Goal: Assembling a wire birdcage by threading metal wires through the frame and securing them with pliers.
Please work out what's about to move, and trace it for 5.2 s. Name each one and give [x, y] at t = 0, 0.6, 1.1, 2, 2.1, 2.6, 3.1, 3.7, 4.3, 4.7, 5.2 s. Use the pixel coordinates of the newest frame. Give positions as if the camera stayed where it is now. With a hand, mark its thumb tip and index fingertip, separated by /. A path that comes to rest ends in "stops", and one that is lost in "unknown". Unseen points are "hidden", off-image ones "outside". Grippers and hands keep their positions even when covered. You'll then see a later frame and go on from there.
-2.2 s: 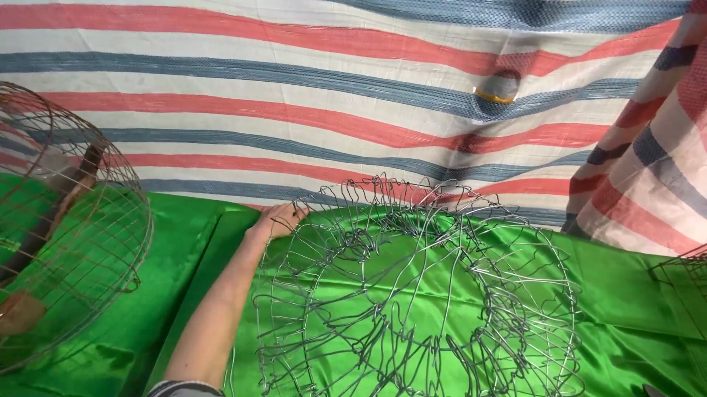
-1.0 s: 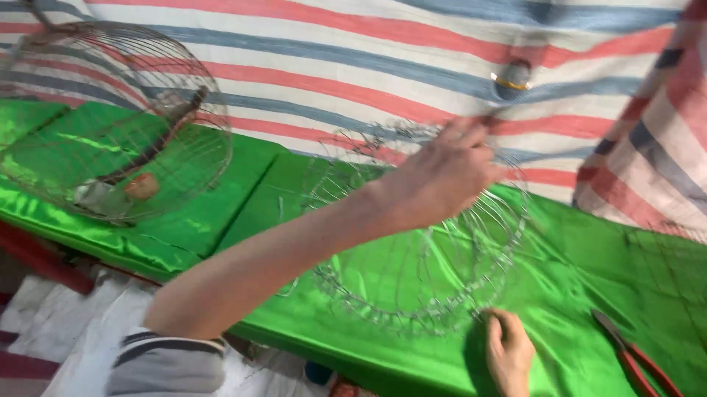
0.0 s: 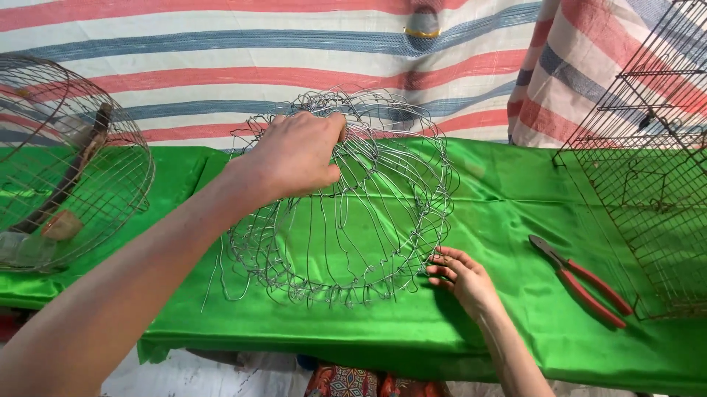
silver wire birdcage frame: [342, 198] [345, 200] [339, 201] [320, 197] [321, 198] [323, 198] [325, 196] stops
left hand: [329, 169]/[328, 149] [335, 152]/[331, 157] [336, 150]/[338, 156] [332, 223]/[337, 216] [335, 220]/[336, 216] [338, 215]/[339, 219] [333, 216]/[352, 214] [334, 210]/[354, 214] [336, 217]/[352, 210] [340, 217]/[355, 212] [336, 216]/[358, 213]
right hand: [444, 260]/[438, 248] [445, 263]/[438, 257] [461, 224]/[453, 215] [354, 243]/[357, 228] [354, 244]/[357, 231] [353, 239]/[356, 241] [354, 235]/[361, 242] [353, 233]/[361, 242] [352, 238]/[359, 243] [355, 241]/[355, 230] [362, 242]/[366, 247]

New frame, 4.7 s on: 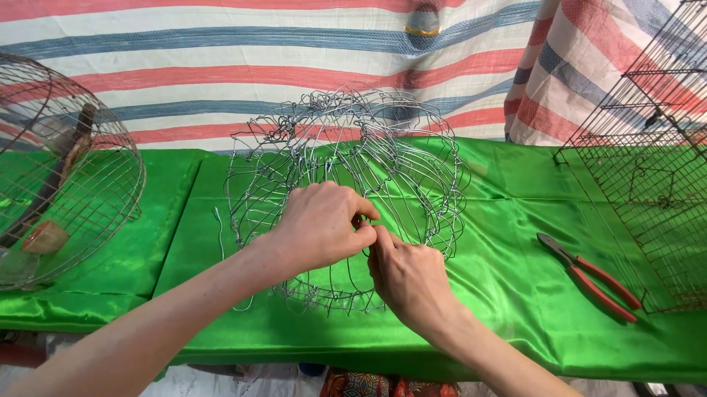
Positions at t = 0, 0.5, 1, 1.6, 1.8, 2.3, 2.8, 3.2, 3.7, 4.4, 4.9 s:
silver wire birdcage frame: [346, 198] [345, 199] [348, 200] [352, 203] [353, 202] [353, 203] [354, 203] [353, 204] [353, 211] [339, 214] [338, 214]
left hand: [364, 225]/[376, 219] [360, 224]/[379, 220] [361, 224]/[381, 215] [357, 211]/[377, 218] [355, 208]/[375, 219] [369, 211]/[379, 222] [382, 219]/[383, 222] [377, 216]/[379, 225] [320, 175]/[349, 190] [295, 207]/[294, 201] [311, 187]/[316, 172]
right hand: [375, 249]/[374, 238] [382, 249]/[387, 254] [393, 253]/[402, 243] [398, 241]/[406, 229] [396, 237]/[405, 226] [400, 243]/[399, 231] [399, 245]/[396, 229] [398, 247]/[394, 231] [457, 243]/[448, 225] [398, 271]/[391, 259] [454, 233]/[454, 228]

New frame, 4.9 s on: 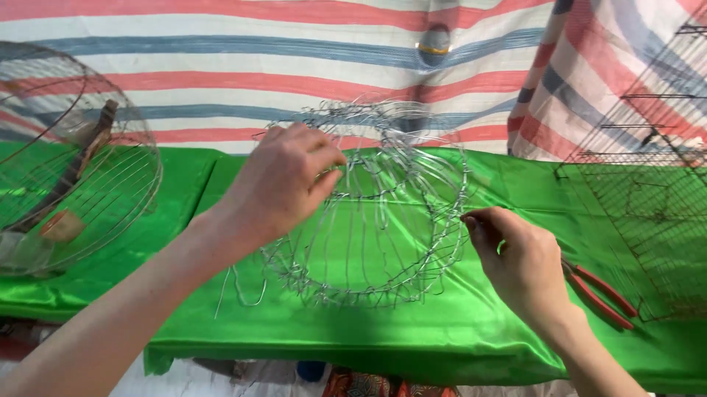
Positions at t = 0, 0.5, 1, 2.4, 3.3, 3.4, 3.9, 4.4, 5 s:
silver wire birdcage frame: [362, 204] [371, 202] [372, 202] [365, 165] [376, 185] [377, 185] [404, 187] [378, 185] [374, 180]
left hand: [339, 177]/[344, 164] [374, 133]/[362, 117] [365, 135]/[354, 121] [337, 82]/[337, 71] [364, 117]/[366, 109] [368, 120]/[371, 112] [392, 161]/[400, 158] [392, 261]/[406, 252] [366, 267]/[400, 252]
right hand: [467, 228]/[467, 224] [493, 239]/[492, 241] [477, 245]/[478, 233] [466, 250]/[469, 234] [466, 250]/[470, 233] [466, 250]/[471, 234] [488, 239]/[483, 230] [428, 263]/[426, 242] [424, 258]/[426, 242]

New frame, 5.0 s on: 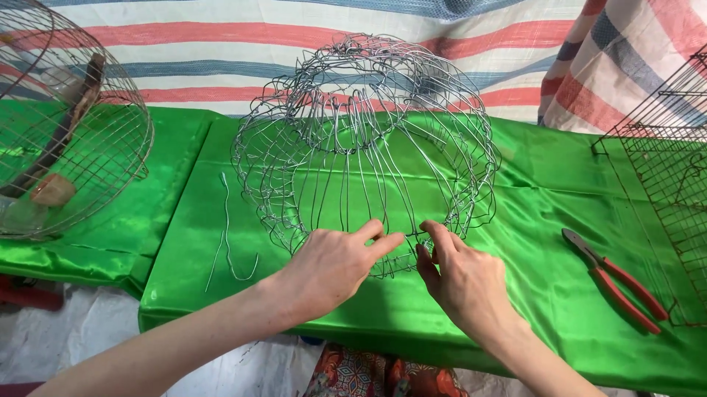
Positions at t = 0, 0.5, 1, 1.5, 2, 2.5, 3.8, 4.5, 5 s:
left hand: [354, 255]/[393, 240] [356, 267]/[402, 235] [384, 250]/[385, 249] [388, 244]/[387, 249] [385, 240]/[385, 247] [382, 246]/[393, 239] [380, 246]/[395, 236] stops
right hand: [423, 247]/[425, 229] [425, 243]/[428, 227] [427, 244]/[438, 239] [438, 242]/[443, 240] [435, 244]/[445, 238] [430, 243]/[448, 241] [429, 244]/[439, 250] [419, 241]/[451, 230] [422, 240]/[443, 213]

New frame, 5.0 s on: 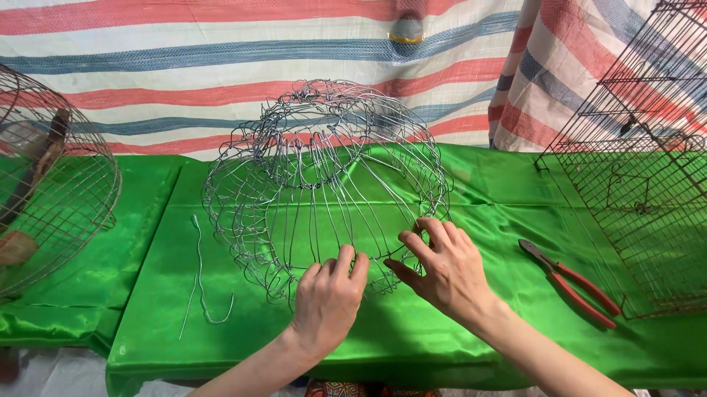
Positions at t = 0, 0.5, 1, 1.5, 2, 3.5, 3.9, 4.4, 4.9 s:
silver wire birdcage frame: [327, 192] [330, 189] [329, 188] [328, 189] [327, 186] [262, 160] stops
left hand: [345, 267]/[358, 258] [347, 262]/[358, 260] [348, 262]/[357, 257] [350, 257]/[355, 261] [353, 252]/[349, 249] [302, 244]/[298, 228] [307, 243]/[297, 231] [307, 245]/[294, 240] [308, 246]/[295, 244]
right hand: [387, 262]/[403, 234] [389, 257]/[413, 228] [390, 252]/[414, 218] [390, 250]/[415, 231] [389, 240]/[405, 219] [272, 175]/[302, 150] [271, 174]/[301, 150] [272, 177]/[302, 152] [274, 180]/[303, 157]

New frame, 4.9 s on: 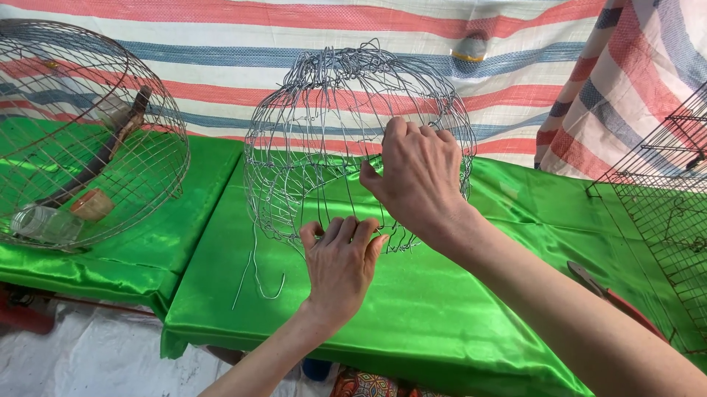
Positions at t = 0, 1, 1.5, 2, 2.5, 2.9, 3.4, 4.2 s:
silver wire birdcage frame: [359, 151] [362, 158] [363, 164] [364, 172] [379, 187] [392, 191] stops
left hand: [388, 234]/[373, 231] [388, 251]/[379, 238] [385, 258]/[387, 234] [365, 221]/[359, 195] [403, 248]/[403, 230] [429, 264]/[421, 267] [427, 260]/[425, 262] [428, 264]/[427, 260]
right hand: [365, 169]/[395, 152] [400, 168]/[404, 167] [375, 199]/[404, 175] [386, 216]/[410, 193] [415, 252]/[438, 228] [432, 263]/[452, 241] [439, 264]/[458, 244] [600, 308]/[622, 313]

